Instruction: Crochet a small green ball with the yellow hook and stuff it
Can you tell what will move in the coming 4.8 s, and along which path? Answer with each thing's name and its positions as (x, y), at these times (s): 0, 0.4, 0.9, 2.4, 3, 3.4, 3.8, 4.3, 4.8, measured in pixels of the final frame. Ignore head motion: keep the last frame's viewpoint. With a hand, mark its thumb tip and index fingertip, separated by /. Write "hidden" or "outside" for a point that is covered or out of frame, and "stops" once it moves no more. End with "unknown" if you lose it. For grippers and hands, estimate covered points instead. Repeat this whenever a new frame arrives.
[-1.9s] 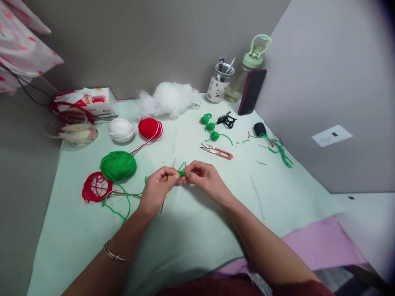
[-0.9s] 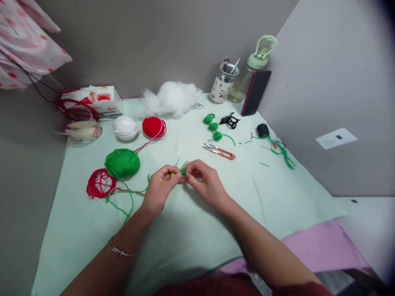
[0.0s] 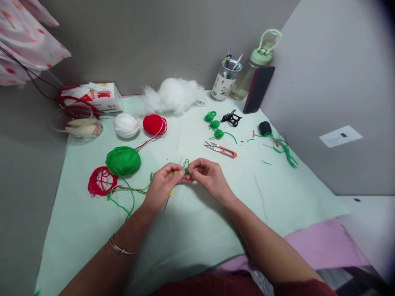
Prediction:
yellow crochet hook: (173, 186) (172, 187) (172, 188) (172, 189) (176, 183) (207, 171) (214, 160) (232, 164) (241, 171)
small green crochet piece: (186, 171) (185, 174) (185, 170) (183, 168) (182, 165) (188, 169) (201, 170) (209, 171) (210, 175)
orange thread snips: (221, 150) (221, 150) (221, 150) (191, 172) (215, 150) stops
left hand: (188, 171)/(184, 172) (187, 172)/(178, 171) (186, 168)/(183, 167) (186, 168)/(178, 167) (175, 159)/(181, 163) (183, 163)/(196, 162) (184, 167)/(169, 150) (67, 118)/(117, 130) (202, 167)/(204, 154)
right hand: (187, 172)/(189, 171) (188, 176)/(188, 175) (189, 174)/(189, 173) (187, 169)/(181, 168) (191, 176)/(175, 172) (195, 168)/(185, 166) (200, 161)/(197, 157) (208, 163)/(211, 158) (211, 166)/(214, 162)

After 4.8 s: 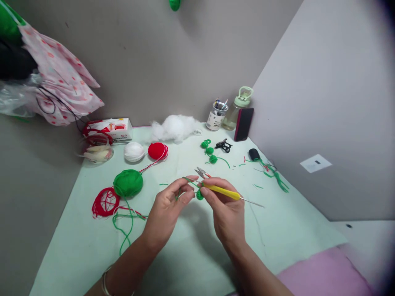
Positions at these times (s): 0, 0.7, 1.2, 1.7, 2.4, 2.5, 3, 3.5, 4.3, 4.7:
yellow crochet hook: (223, 192) (219, 194) (217, 199) (213, 201) (212, 198) (212, 195) (216, 194) (220, 195) (220, 193) (222, 190)
small green crochet piece: (200, 195) (193, 193) (191, 192) (189, 191) (190, 190) (191, 191) (192, 192) stops
left hand: (194, 188)/(196, 177) (197, 195)/(191, 176) (192, 191)/(186, 174) (193, 190)/(185, 175) (192, 190)/(189, 176) (191, 187)/(191, 176) (191, 186)/(192, 177) (191, 187)/(189, 174) (194, 192)/(185, 171) (195, 193)/(184, 171)
right hand: (200, 187)/(203, 184) (197, 191)/(200, 187) (199, 192)/(198, 187) (194, 193)/(193, 191) (192, 191)/(194, 189) (193, 190)/(194, 188) (197, 190)/(196, 187) (201, 190)/(200, 188) (201, 192)/(196, 188) (205, 189)/(199, 187)

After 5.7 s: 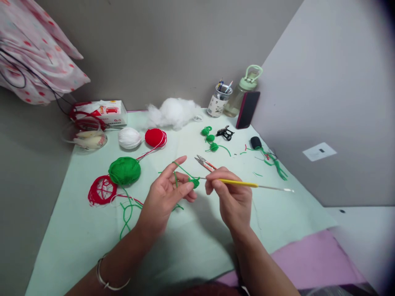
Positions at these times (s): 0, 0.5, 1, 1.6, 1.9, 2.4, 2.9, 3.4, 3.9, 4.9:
yellow crochet hook: (238, 183) (231, 181) (238, 186) (222, 223) (222, 206) (233, 179) (233, 179) (240, 198) (221, 218) (216, 213)
left hand: (196, 180)/(186, 157) (198, 183)/(189, 160) (195, 182)/(187, 159) (198, 183)/(187, 161) (194, 182)/(181, 160) (193, 179)/(189, 164) (197, 183)/(191, 165) (194, 182)/(187, 161) (194, 185)/(177, 157) (196, 183)/(188, 162)
right hand: (213, 179)/(207, 179) (210, 179)/(204, 177) (217, 184)/(205, 186) (202, 195)/(190, 190) (201, 192)/(192, 183) (220, 179)/(209, 180) (215, 178)/(205, 178) (215, 189)/(204, 186) (198, 200)/(188, 193) (198, 192)/(189, 185)

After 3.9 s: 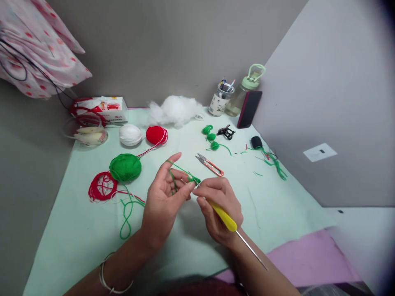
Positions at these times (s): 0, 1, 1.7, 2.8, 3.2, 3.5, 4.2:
yellow crochet hook: (223, 215) (218, 210) (231, 181) (242, 188) (217, 220) (234, 184) (230, 182)
left hand: (196, 182)/(179, 154) (198, 180)/(190, 160) (201, 184)/(195, 163) (194, 178)/(194, 165) stops
right hand: (200, 197)/(190, 189) (199, 190)/(191, 182) (211, 179)/(204, 176) (222, 183)/(209, 183) (201, 195)/(192, 191) (216, 179)/(205, 178) (210, 178)/(203, 176)

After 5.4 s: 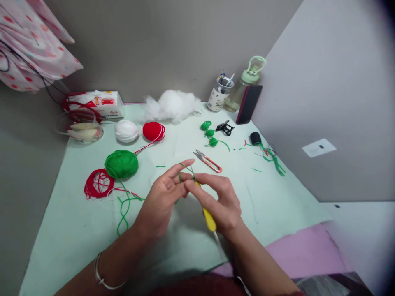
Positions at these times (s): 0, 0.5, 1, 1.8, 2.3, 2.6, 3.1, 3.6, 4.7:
yellow crochet hook: (207, 214) (220, 201) (232, 175) (238, 172) (224, 208) (241, 177) (231, 189) (232, 177) (236, 172)
right hand: (198, 190)/(186, 187) (199, 184)/(190, 179) (210, 174)/(203, 172) (225, 171)/(212, 173) (202, 188)/(189, 185) (223, 175)/(210, 173) (207, 181)/(200, 174) (213, 175)/(205, 173) (222, 172)/(210, 175)

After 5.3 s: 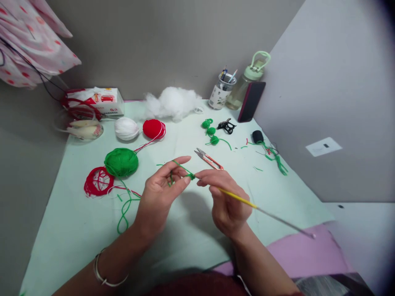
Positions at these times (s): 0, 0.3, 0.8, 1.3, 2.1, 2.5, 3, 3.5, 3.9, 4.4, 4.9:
yellow crochet hook: (236, 197) (237, 194) (217, 201) (232, 172) (233, 201) (235, 174) (234, 171) (230, 166) (232, 193) (234, 174) (233, 170)
left hand: (191, 176)/(188, 159) (193, 171)/(196, 161) (194, 173)/(196, 163) (194, 174)/(196, 164) (194, 177)/(191, 160) (193, 173)/(194, 158) (189, 171)/(192, 161) (197, 176)/(197, 163) (193, 176)/(189, 161) stops
right hand: (209, 188)/(196, 182) (212, 182)/(201, 177) (201, 183)/(193, 176) (213, 169)/(205, 169) (204, 187)/(191, 182) (216, 171)/(205, 171) (217, 170)/(206, 170) (221, 164)/(208, 169) (205, 186)/(195, 177) (215, 171)/(205, 172) (216, 170)/(206, 170)

